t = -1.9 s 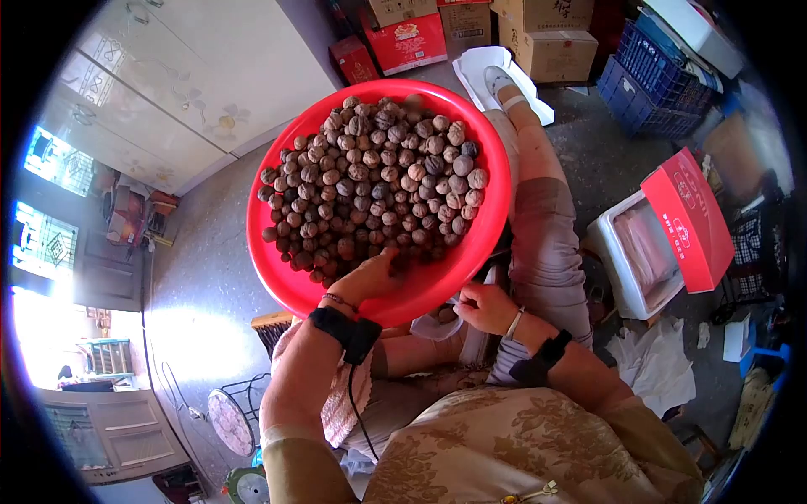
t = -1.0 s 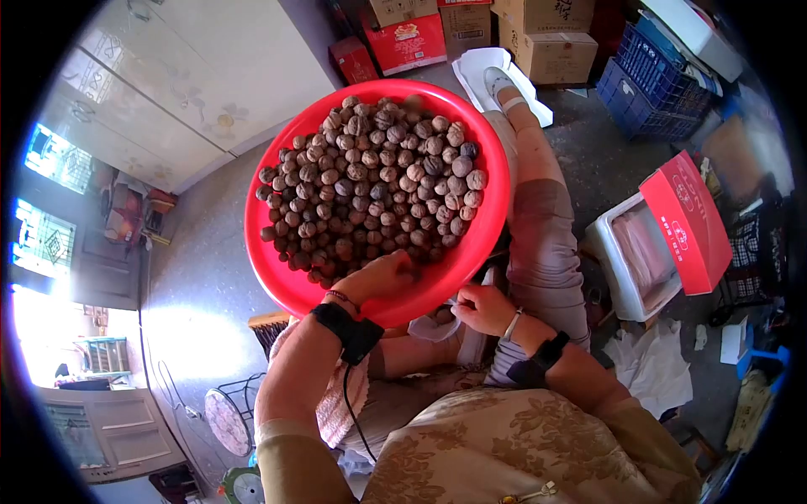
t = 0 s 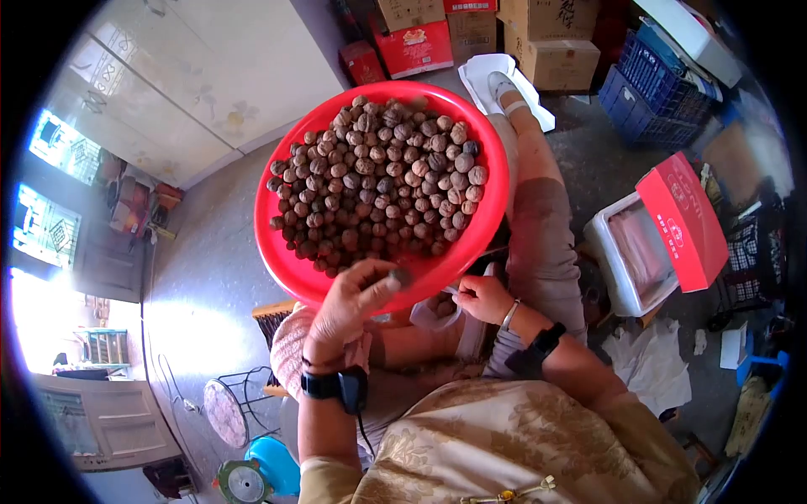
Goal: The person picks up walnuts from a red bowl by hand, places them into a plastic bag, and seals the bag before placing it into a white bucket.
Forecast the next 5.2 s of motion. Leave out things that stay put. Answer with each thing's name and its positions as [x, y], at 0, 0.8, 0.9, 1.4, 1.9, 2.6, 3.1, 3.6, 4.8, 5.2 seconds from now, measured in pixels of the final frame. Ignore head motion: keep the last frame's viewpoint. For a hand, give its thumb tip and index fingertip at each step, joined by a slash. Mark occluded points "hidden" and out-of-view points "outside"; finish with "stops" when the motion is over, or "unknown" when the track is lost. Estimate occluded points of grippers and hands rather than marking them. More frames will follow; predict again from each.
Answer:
handful of brown walnuts: [397, 277] [419, 312] [420, 311] [430, 310] hidden hidden hidden hidden hidden hidden
handful of brown walnuts: hidden hidden hidden hidden hidden hidden [356, 229] [356, 231] [410, 328] [420, 326]
left hand: [398, 279]/[397, 271] [426, 319]/[423, 318] [425, 318]/[427, 315] [430, 326]/[428, 312] [428, 326]/[425, 302] [362, 245]/[363, 234] [354, 258]/[366, 230] [371, 230]/[367, 223] [427, 320]/[429, 318] [428, 327]/[432, 318]

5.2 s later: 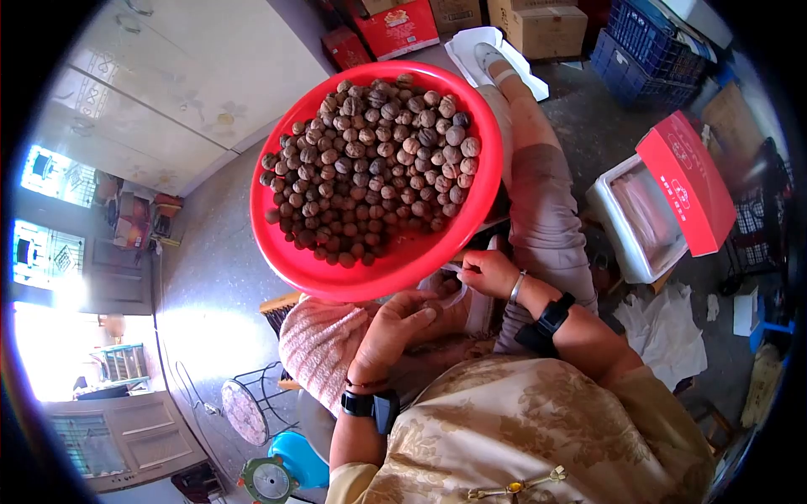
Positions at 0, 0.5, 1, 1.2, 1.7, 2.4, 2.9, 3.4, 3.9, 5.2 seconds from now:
handful of brown walnuts: hidden hidden hidden hidden [419, 235] [427, 229] [419, 237] [393, 238] [422, 312] [419, 298]
left hand: [430, 306]/[434, 297] [434, 307]/[431, 292] [416, 267]/[419, 251] [412, 234]/[418, 219] [420, 237]/[430, 227] [434, 239]/[432, 216] [424, 247]/[427, 233] [407, 215]/[414, 213] [437, 310]/[446, 290] [417, 279]/[427, 281]

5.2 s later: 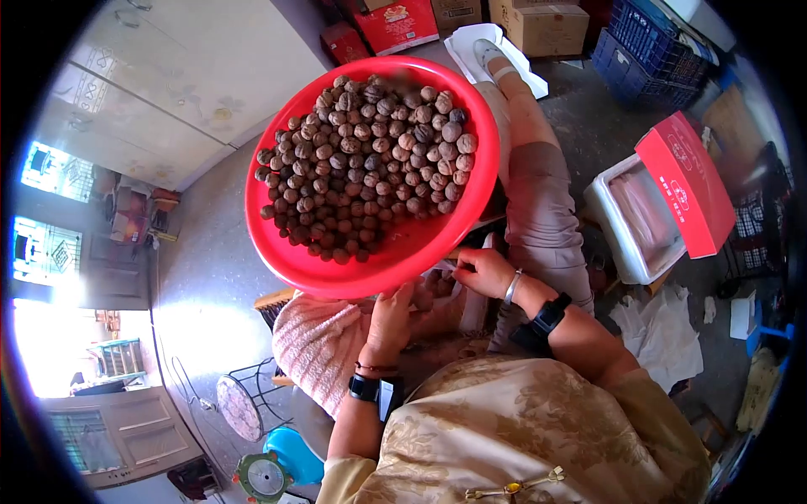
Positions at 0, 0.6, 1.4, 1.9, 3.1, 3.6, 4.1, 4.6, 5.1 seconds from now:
left hand: [410, 277]/[421, 279] [424, 285]/[430, 286] [421, 280]/[428, 270] [419, 218]/[422, 196] [406, 231]/[404, 230] [423, 221]/[417, 204] [424, 236]/[422, 210] [430, 232]/[425, 209] [431, 230]/[425, 217]

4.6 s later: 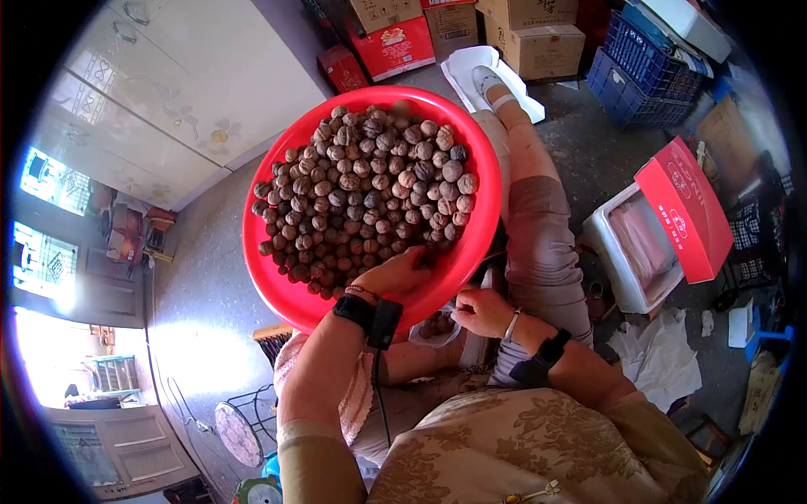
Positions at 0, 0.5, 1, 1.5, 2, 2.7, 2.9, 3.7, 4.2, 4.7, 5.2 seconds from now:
handful of brown walnuts: [424, 262] [424, 261] [419, 261] [423, 261] [425, 260] [420, 255] [421, 262] [398, 259] [396, 353] [411, 364] [412, 362]
left hand: [431, 272]/[425, 247] [432, 270]/[426, 255] [427, 272]/[406, 249] [430, 271]/[424, 249] [436, 271]/[425, 254] [429, 265]/[417, 245] [427, 271]/[426, 253] [409, 268]/[407, 264] [394, 345]/[406, 324] [417, 346]/[421, 339] [411, 336]/[424, 334]

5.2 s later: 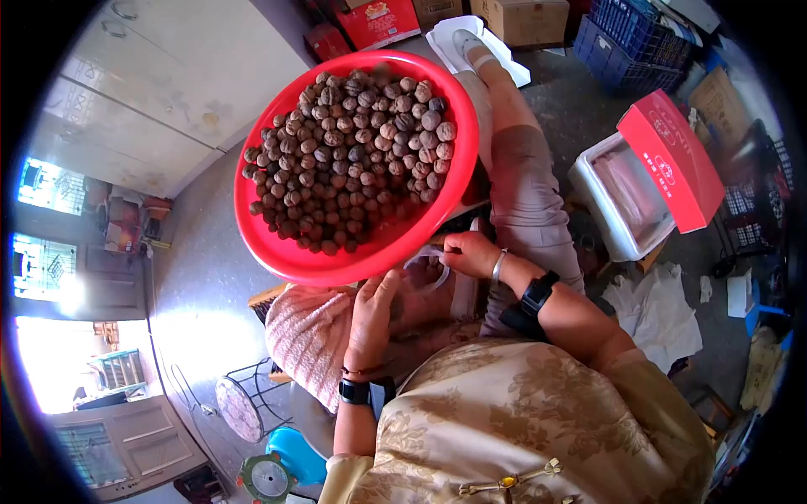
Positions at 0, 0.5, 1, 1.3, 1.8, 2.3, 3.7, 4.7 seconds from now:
clear plastic zip bag: [425, 270] [426, 270] [425, 269] [425, 269] [422, 270] [420, 268] [338, 355] [320, 460]
handful of brown walnuts: [395, 300] [397, 302] [398, 293] [398, 284] hidden hidden hidden hidden
left hand: [392, 271]/[406, 272] [397, 279]/[406, 271] [399, 274]/[406, 268] [402, 286]/[404, 267] [399, 282]/[397, 263] [405, 277]/[401, 269] [335, 349]/[329, 338] [308, 477]/[311, 474]

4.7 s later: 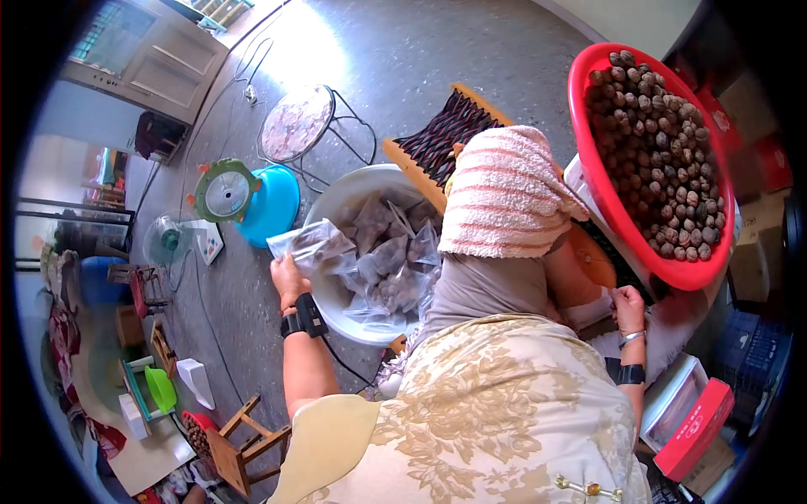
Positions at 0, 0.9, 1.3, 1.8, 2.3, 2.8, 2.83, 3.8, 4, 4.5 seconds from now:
clear plastic zip bag: [314, 246] [358, 287] hidden hidden hidden hidden hidden hidden hidden hidden
clear plastic zip bag: hidden hidden hidden hidden hidden [696, 398] [698, 396] [619, 279] [620, 285] [621, 276]
left hand: [286, 246]/[290, 246] [371, 293]/[373, 293] [418, 183]/[414, 174] [584, 163]/[578, 149] [583, 170]/[578, 159] [581, 170]/[577, 159] [582, 171]/[578, 159] [619, 298]/[614, 290] [609, 291]/[603, 287] [604, 291]/[604, 287]
right hand: [614, 285]/[615, 293] [611, 289]/[612, 295] [612, 290]/[612, 293] [666, 306]/[665, 309] [688, 410]/[686, 414] [696, 403]/[693, 405] [696, 398]/[694, 400] [612, 297]/[611, 294] stops

